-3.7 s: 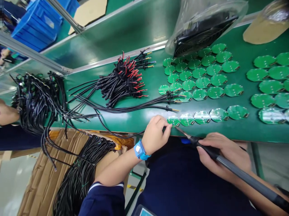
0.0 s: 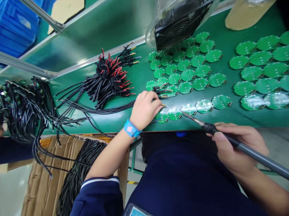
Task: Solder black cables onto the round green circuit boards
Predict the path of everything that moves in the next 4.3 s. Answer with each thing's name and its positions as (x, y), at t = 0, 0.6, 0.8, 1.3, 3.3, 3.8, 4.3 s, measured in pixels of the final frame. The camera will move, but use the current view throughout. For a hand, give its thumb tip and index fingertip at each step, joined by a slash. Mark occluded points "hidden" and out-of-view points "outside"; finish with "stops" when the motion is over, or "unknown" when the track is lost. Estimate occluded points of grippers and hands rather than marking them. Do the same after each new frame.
soldering iron: (239, 146) (236, 157) (234, 157) (225, 162) hidden (247, 152) (259, 160)
long black cable: (111, 112) (117, 115) (118, 115) (119, 116) (119, 116) (122, 115) (122, 115)
long black cable: (115, 110) (115, 110) (115, 110) (115, 110) (115, 110) (115, 110) (128, 113)
left hand: (162, 106)/(161, 104) (174, 120)/(173, 122) (174, 120)/(173, 121) (173, 120)/(172, 121) (170, 114)/(170, 119) (163, 98)/(162, 95) (185, 115)/(186, 113)
right hand: (211, 134)/(218, 131) (204, 141)/(207, 136) (200, 139)/(203, 134) (195, 141)/(198, 138) unknown

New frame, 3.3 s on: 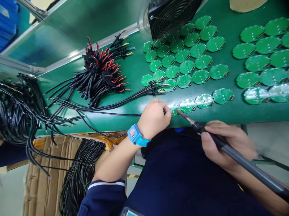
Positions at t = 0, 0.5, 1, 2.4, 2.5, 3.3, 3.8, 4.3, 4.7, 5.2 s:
soldering iron: hidden (250, 150) (263, 158) (272, 156) (268, 157) (258, 154) (261, 155) (243, 156) (269, 113) (263, 105)
long black cable: (115, 107) (110, 108) (125, 110) (127, 106) (128, 106) (130, 106) stops
left hand: (168, 111)/(168, 115) (161, 94)/(159, 90) (184, 111)/(184, 109) (185, 109)/(184, 110) (187, 109)/(182, 112) (184, 110)/(177, 114) (183, 109)/(177, 114) (183, 109)/(177, 114) (184, 109)/(177, 113) (185, 108)/(176, 112)

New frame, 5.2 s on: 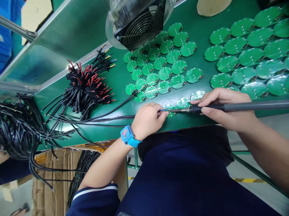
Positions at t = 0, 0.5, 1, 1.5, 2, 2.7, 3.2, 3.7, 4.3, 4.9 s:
soldering iron: (230, 107) (236, 107) (261, 116) (264, 133) (256, 135) (245, 148) (250, 143) (249, 144) (270, 127) (269, 121)
long black cable: (113, 118) (113, 119) (120, 118) stops
long black cable: (106, 115) (106, 115) (117, 118) (127, 114) (128, 113) (129, 114) (128, 114) (127, 115) (126, 115) (130, 114)
long black cable: (108, 113) (108, 113) (108, 113) (108, 113) (108, 113) (108, 113) (108, 113) (108, 113) (108, 113) (96, 118)
left hand: (167, 113)/(160, 118) (166, 112)/(159, 117) (163, 110)/(161, 110) (183, 111)/(179, 114) (182, 111)/(177, 114) (183, 110)/(177, 115) (180, 108)/(179, 112) (179, 107)/(177, 111) (181, 107)/(175, 112) (139, 89)/(139, 90)
right hand: (200, 109)/(201, 105) (209, 109)/(210, 106) (224, 112)/(231, 108) (225, 125)/(235, 124) (220, 126)/(228, 126) (207, 128)/(213, 135) (214, 125)/(215, 124) (212, 124)/(212, 128) (235, 115)/(238, 112) (252, 114)/(257, 114)

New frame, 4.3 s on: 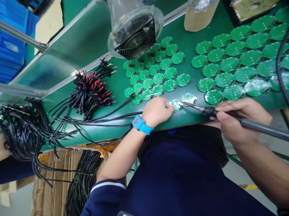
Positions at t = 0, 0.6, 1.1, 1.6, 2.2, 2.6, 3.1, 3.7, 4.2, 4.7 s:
soldering iron: (242, 122) (244, 119) (264, 138) (254, 137) (260, 138) (251, 135) (256, 130) (249, 129) (267, 122) (204, 106)
long black cable: (124, 115) (128, 114) (132, 113) (132, 113) (132, 113) (132, 113) (132, 113) (132, 113) (132, 113) hidden
long black cable: (108, 115) (97, 119) (131, 108) (133, 109) (133, 109) (133, 109) (134, 109) (132, 110) (132, 111) (139, 115)
left hand: (173, 108)/(168, 113) (136, 93)/(136, 94) (186, 106)/(186, 108) (186, 105)/(185, 108) (186, 104)/(185, 108) (185, 103)/(184, 107) (185, 102)/(184, 106) (184, 102)/(182, 105) (184, 101)/(180, 105) (137, 131)/(133, 114)
right hand: (216, 114)/(218, 111) (231, 113)/(235, 113) (229, 125)/(235, 122) (219, 123)/(225, 120) (224, 122)/(227, 121) (217, 119)/(221, 116) (222, 116)/(225, 114) (217, 116)/(220, 114) (233, 110)/(236, 106) (192, 107)/(191, 102)

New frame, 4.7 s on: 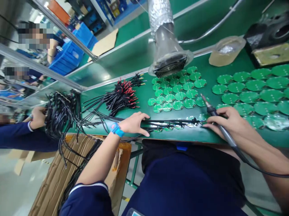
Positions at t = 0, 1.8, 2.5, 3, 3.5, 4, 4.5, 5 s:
soldering iron: (221, 127) hidden (222, 143) (229, 147) (213, 135) (199, 125) (195, 127) (193, 124)
bunch of short black cables with red leads: hidden (104, 84) (158, 106) (160, 108) stops
short black cable with red lead: hidden hidden hidden (163, 98) (154, 132) (133, 136) stops
round green circuit board: (203, 119) hidden (204, 132) (204, 132) (204, 132) hidden hidden hidden
left hand: (152, 134)/(152, 119) (107, 88)/(101, 80) (167, 117)/(171, 114) (164, 100)/(167, 98) (156, 134)/(156, 134) (157, 128)/(156, 129) stops

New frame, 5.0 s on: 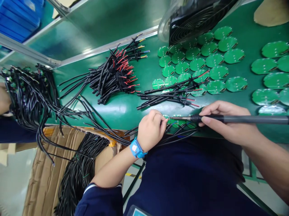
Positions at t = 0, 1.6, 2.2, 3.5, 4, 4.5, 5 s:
soldering iron: (226, 119) hidden (282, 119) (255, 118) (258, 116) (253, 116) (263, 114)
short black cable with red lead: hidden hidden (175, 100) (153, 112) stops
left hand: (167, 120)/(163, 120) (166, 120)/(164, 122) (181, 107)/(178, 104) (181, 120)/(179, 122) stops

